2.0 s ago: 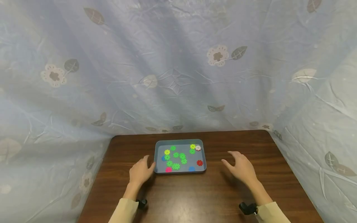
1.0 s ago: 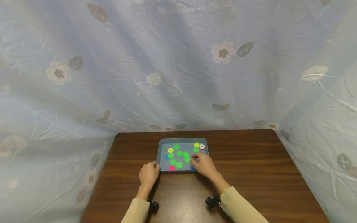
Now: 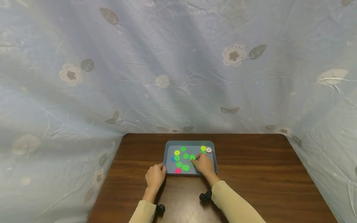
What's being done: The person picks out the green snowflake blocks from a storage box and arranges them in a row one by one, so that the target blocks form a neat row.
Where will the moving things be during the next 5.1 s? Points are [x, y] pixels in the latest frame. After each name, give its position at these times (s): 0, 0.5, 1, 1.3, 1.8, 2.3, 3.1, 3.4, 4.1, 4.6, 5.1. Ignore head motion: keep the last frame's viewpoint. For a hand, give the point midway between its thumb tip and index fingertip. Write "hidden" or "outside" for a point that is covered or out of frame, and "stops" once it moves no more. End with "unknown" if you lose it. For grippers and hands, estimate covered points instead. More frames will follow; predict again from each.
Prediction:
green snowflake block: [192, 157] [193, 161] [179, 171] [175, 182] [177, 186] stops
green snowflake block: [187, 168] [187, 168] [187, 168] [187, 168] [187, 168] [187, 168] [187, 168] [186, 169] [186, 167] [186, 167] [183, 174]
right hand: [193, 159] [193, 159] [180, 171] [177, 181] [179, 185] [179, 184] [186, 163] [187, 165] [187, 167] [186, 165] [184, 173]

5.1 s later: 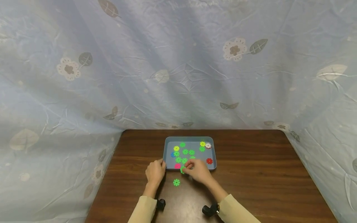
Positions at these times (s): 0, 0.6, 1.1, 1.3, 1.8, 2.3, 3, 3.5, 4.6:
green snowflake block: [183, 170] [185, 181] stops
green snowflake block: [193, 157] [193, 157] [193, 157] [193, 157] [193, 157] [193, 157] [193, 159] [193, 158] [191, 166]
right hand: [183, 169] [184, 180] [184, 181] [185, 181] [184, 179] [186, 167] [192, 158] [193, 159] [191, 164]

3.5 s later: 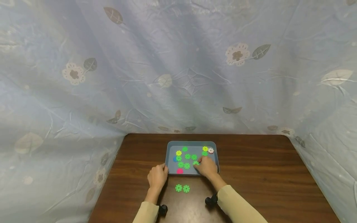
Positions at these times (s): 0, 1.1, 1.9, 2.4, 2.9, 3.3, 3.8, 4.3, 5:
green snowflake block: [196, 163] [194, 170] [194, 188] [193, 190] stops
right hand: [195, 164] [193, 169] [194, 187] [194, 189] [194, 186] [192, 174] [188, 164] [186, 165] [190, 164]

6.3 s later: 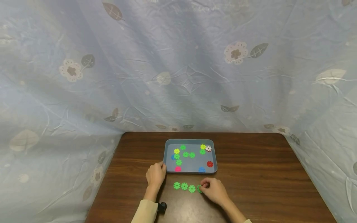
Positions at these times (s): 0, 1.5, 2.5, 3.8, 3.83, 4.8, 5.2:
green snowflake block: [179, 162] [179, 162] [179, 162] [181, 161] [181, 160] [199, 168] [207, 178]
right hand: [199, 186] [191, 169] [180, 163] [181, 160] [181, 160] [200, 167] [207, 176]

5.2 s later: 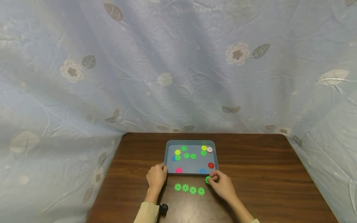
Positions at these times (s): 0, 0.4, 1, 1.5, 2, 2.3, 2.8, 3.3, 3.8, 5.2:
green snowflake block: [208, 180] [211, 187] [210, 190] stops
green snowflake block: [193, 156] [193, 156] [193, 156] [193, 156] [193, 156] [193, 156] [193, 156] [193, 156] [195, 157] [210, 171]
right hand: [208, 177] [210, 186] [210, 188] [209, 186] [205, 172] [199, 162] [193, 155] [193, 156] [194, 157] [210, 169]

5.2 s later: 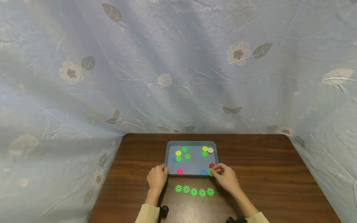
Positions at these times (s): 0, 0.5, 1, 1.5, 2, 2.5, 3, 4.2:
green snowflake block: [211, 172] [220, 188] [219, 191] stops
green snowflake block: [187, 157] [187, 157] [187, 157] [187, 157] [187, 157] [187, 157] [187, 156] [195, 157]
right hand: [211, 170] [219, 184] [219, 188] [218, 188] [212, 174] [197, 160] [187, 155] [194, 154]

